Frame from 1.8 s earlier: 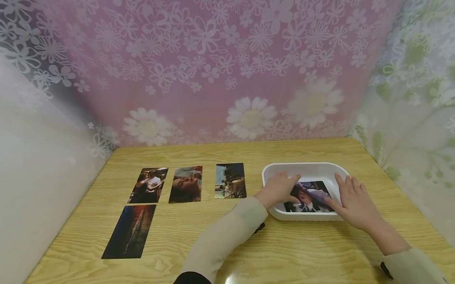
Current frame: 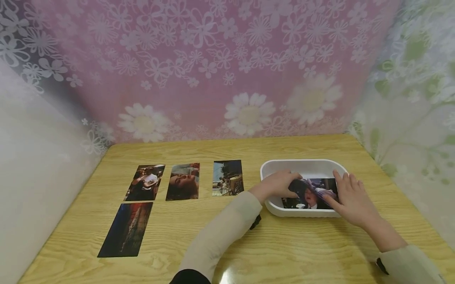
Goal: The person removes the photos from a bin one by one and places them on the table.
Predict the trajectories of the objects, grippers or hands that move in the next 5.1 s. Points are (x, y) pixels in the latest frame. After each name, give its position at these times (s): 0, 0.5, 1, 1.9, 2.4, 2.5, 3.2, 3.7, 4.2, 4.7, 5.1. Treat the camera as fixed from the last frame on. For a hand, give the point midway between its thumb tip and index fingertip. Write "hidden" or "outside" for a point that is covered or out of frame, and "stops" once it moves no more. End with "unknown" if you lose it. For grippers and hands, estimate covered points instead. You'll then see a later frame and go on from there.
photo of a person in a purple striped hat: (311, 191) (303, 179) (256, 173) (176, 223) (173, 226) stops
left hand: (305, 187) (295, 171) (252, 172) (173, 224) (171, 234) (171, 236) (182, 227) (244, 197) (288, 180) (302, 183) (301, 187)

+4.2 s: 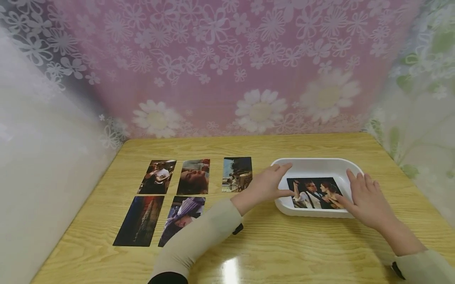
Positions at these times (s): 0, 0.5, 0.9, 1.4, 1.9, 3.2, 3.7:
photo of a man in suspenders with a woman: (316, 193) (316, 193) (317, 194) (319, 192) (320, 189) (233, 224) (236, 224)
left hand: (298, 179) (313, 182) (312, 187) (313, 189) (317, 178) (231, 226) (234, 231)

